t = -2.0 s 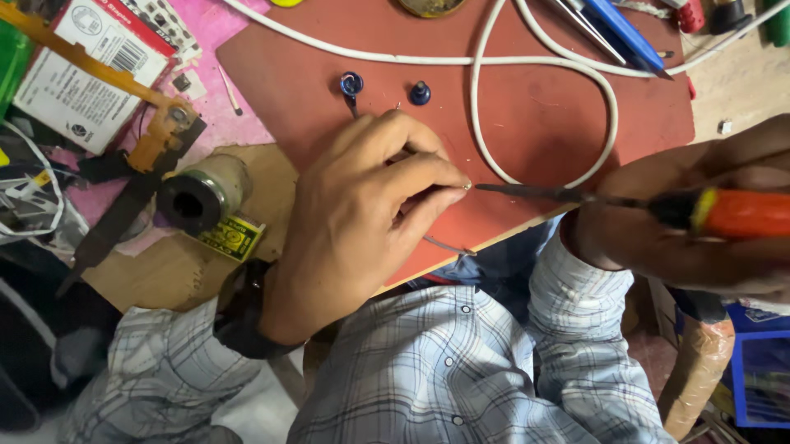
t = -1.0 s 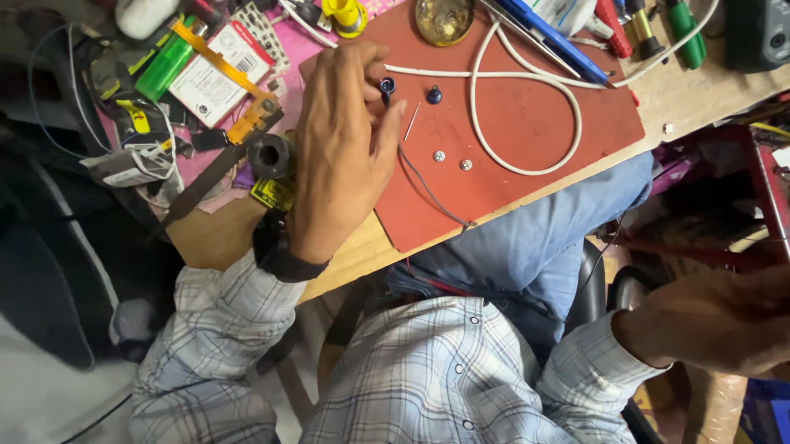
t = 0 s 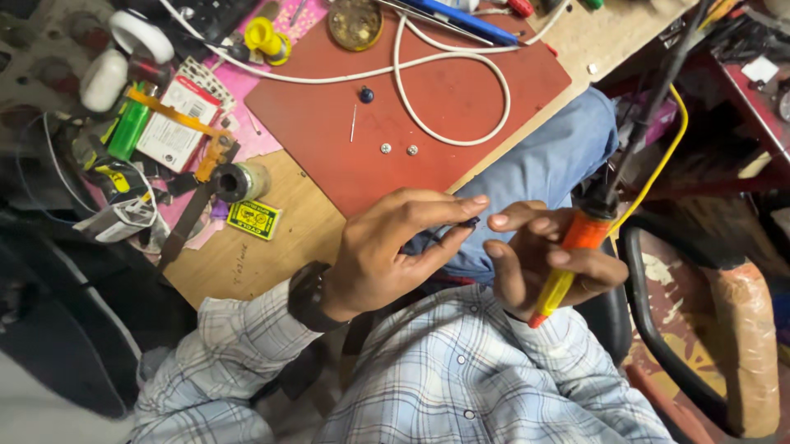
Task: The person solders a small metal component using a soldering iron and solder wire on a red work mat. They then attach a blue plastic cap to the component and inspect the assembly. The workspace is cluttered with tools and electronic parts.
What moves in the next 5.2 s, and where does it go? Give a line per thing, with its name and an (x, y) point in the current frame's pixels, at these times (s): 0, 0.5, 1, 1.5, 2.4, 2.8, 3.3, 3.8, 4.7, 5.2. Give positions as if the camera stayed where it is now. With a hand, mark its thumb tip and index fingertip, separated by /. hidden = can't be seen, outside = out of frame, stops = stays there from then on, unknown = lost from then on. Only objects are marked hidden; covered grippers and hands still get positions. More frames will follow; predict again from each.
orange and yellow soldering iron: (590, 228) (587, 194) (587, 180) (539, 196) (360, 54) (307, 48) (400, 82) (421, 78) (407, 6) (371, 27)
blue earbud shell with thin wire: (470, 223) (494, 201) (483, 188) (439, 194) hidden hidden (264, 70) (326, 50) (350, 23) (316, 34)
left hand: (466, 231)/(464, 206) (489, 202)/(490, 188) (478, 201)/(481, 175) (433, 202)/(442, 187) (343, 219)/(342, 200) (266, 154)/(250, 135) (273, 74)/(266, 50) (337, 49)/(335, 36) (358, 27)/(359, 9) (322, 35)/(318, 17)
right hand: (496, 245)/(565, 251) (503, 213)/(569, 211) (496, 203)/(561, 197) (460, 212)/(515, 210) (312, 90)/(320, 67) (290, 96)/(280, 56) (357, 103)/(367, 80) (386, 97)/(399, 76) (368, 29)/(384, 2) (337, 47)/(341, 26)

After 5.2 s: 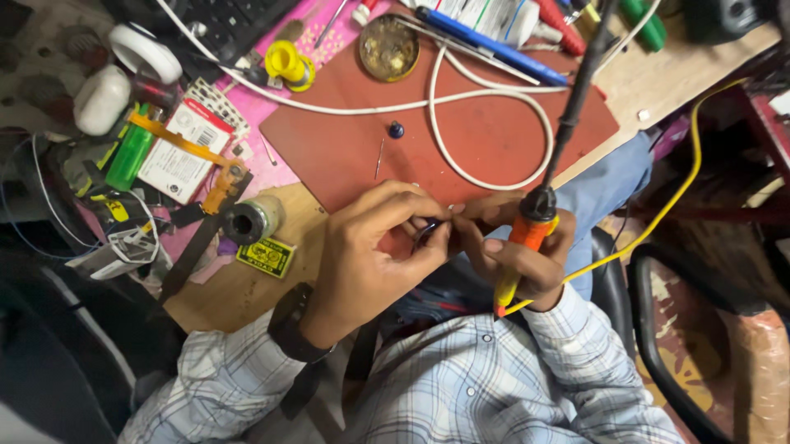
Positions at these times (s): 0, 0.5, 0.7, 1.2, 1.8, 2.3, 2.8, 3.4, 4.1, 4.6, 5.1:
orange and yellow soldering iron: (532, 229) (511, 360) (354, 375) (287, 236) (271, 94) (281, 97) (282, 100) stops
blue earbud shell with thin wire: (431, 226) (346, 299) (310, 330) (213, 414) (210, 255) (220, 261) (221, 265) stops
left hand: (443, 231)/(442, 210) (416, 443)/(412, 441) outside (234, 432)/(221, 425) (227, 266)/(214, 253) (238, 272)/(225, 260) (239, 277)/(226, 265) (245, 279)/(233, 267) stops
right hand: (451, 226)/(489, 237) (479, 417)/(515, 347) (371, 438)/(365, 343) (286, 244)/(302, 204) (268, 86)/(280, 68) (280, 89)/(291, 74) (281, 92)/(293, 74) (291, 91)/(302, 72) stops

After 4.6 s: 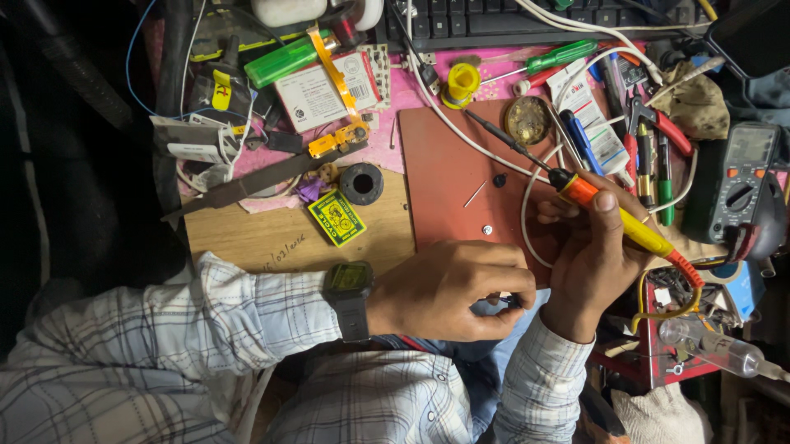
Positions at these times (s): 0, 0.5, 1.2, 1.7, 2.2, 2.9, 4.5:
orange and yellow soldering iron: (581, 191) (585, 191) (586, 191) (592, 193) (589, 191) (745, 294) (688, 256)
blue earbud shell with thin wire: (495, 297) (498, 299) (498, 299) (508, 301) (507, 298) (543, 338) (573, 211)
left hand: (516, 319)/(519, 306) (518, 320)/(522, 307) (519, 319)/(522, 306) (528, 320)/(531, 307) (526, 317)/(531, 306) (565, 354)/(573, 344) (584, 216)/(582, 210)
right hand: (612, 196)/(597, 180) (614, 196)/(600, 178) (613, 194)/(599, 176) (620, 197)/(607, 181) (618, 194)/(606, 177) (777, 312)/(734, 312) (701, 270)/(675, 249)

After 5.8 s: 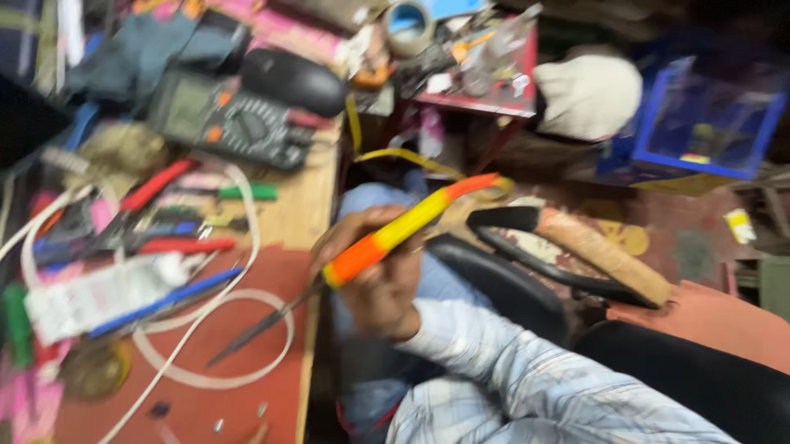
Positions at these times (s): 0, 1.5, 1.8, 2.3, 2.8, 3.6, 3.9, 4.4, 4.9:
orange and yellow soldering iron: (353, 261) (342, 205) (339, 203) (335, 207) (322, 231) (327, 237) (322, 238) (320, 230) (338, 237)
blue earbud shell with thin wire: hidden (192, 386) (183, 369) (191, 337) (188, 348) (190, 349) (191, 350) (194, 348) (199, 350)
left hand: (281, 400)/(261, 380) (206, 372)/(184, 384) (198, 356)/(176, 369) (204, 326)/(183, 335) (201, 335)/(180, 344) (203, 337)/(182, 346) (204, 336)/(183, 346) (208, 335)/(188, 344) (213, 337)/(191, 345)
right hand: (372, 274)/(379, 215) (362, 209)/(334, 209) (348, 198)/(330, 207) (328, 208)/(328, 198) (306, 246)/(308, 212) (325, 264)/(288, 224) (332, 268)/(279, 225) (326, 267)/(284, 232) (332, 263)/(306, 228)

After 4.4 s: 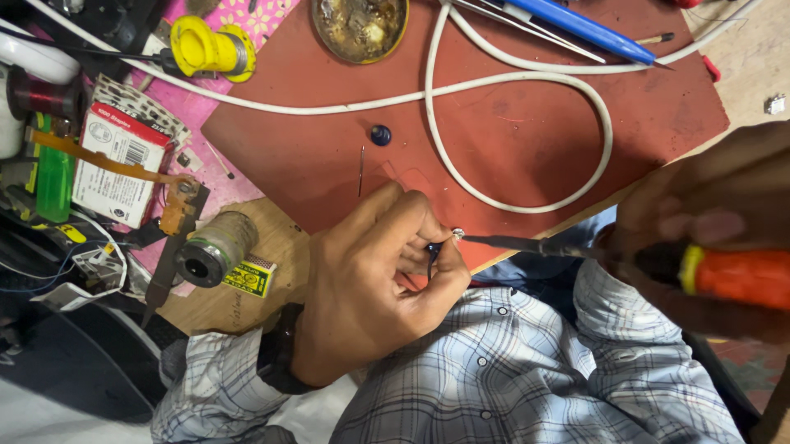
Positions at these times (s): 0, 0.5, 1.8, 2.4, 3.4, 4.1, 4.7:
orange and yellow soldering iron: (713, 273) (696, 277) (677, 311) (680, 311) (500, 343) (287, 268) (291, 267)
blue earbud shell with thin wire: (433, 248) (436, 256) (430, 279) (429, 310) (381, 417) (275, 400) (280, 399)
small round metal component: (458, 233) (458, 233) (457, 243) (454, 250) (455, 273) hidden hidden
left hand: (455, 245)/(433, 241) (457, 252)/(435, 247) (451, 275)/(428, 272) (450, 305)/(426, 304) (407, 418)/(372, 418) (289, 394)/(258, 392) (296, 395)/(264, 391)
right hand: (621, 276)/(679, 233) (623, 267)/(677, 225) (703, 357)/(672, 261) (768, 324)/(728, 270) (518, 364)/(591, 343) (284, 298)/(333, 272) (292, 294)/(340, 274)

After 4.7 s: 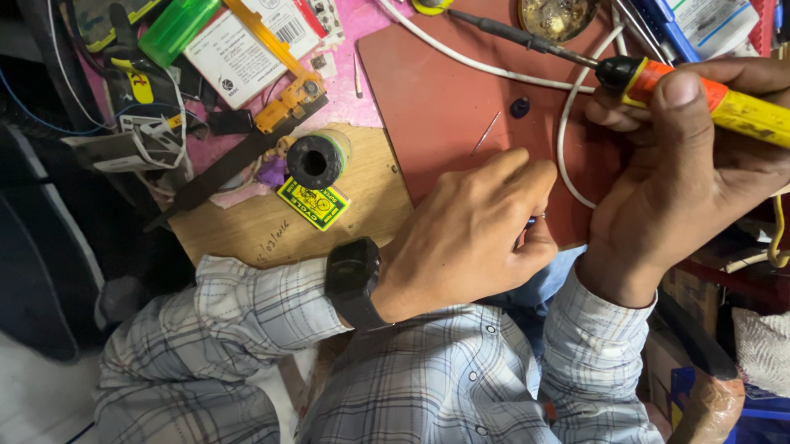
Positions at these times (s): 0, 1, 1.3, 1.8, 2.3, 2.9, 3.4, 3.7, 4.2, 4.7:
orange and yellow soldering iron: (650, 83) outside outside (789, 252) (782, 247) (783, 248) outside outside outside outside
blue earbud shell with thin wire: (530, 222) (621, 216) (636, 199) (636, 197) (635, 197) (634, 201) (636, 198) (640, 197) hidden hidden
small round metal component: hidden (637, 211) (652, 196) (650, 194) (649, 193) (648, 197) (650, 195) (654, 193) (660, 186) (666, 178)
left hand: (540, 224)/(528, 206) (632, 227)/(632, 210) (649, 210)/(646, 193) (647, 207)/(645, 194) (644, 205)/(644, 193) (643, 207)/(642, 196) (646, 209)/(645, 191) (648, 208)/(649, 190) (662, 201)/(680, 180) (642, 202)/(678, 175)
right hand: (677, 90)/(698, 94) outside outside outside/(789, 222) outside outside outside outside outside outside

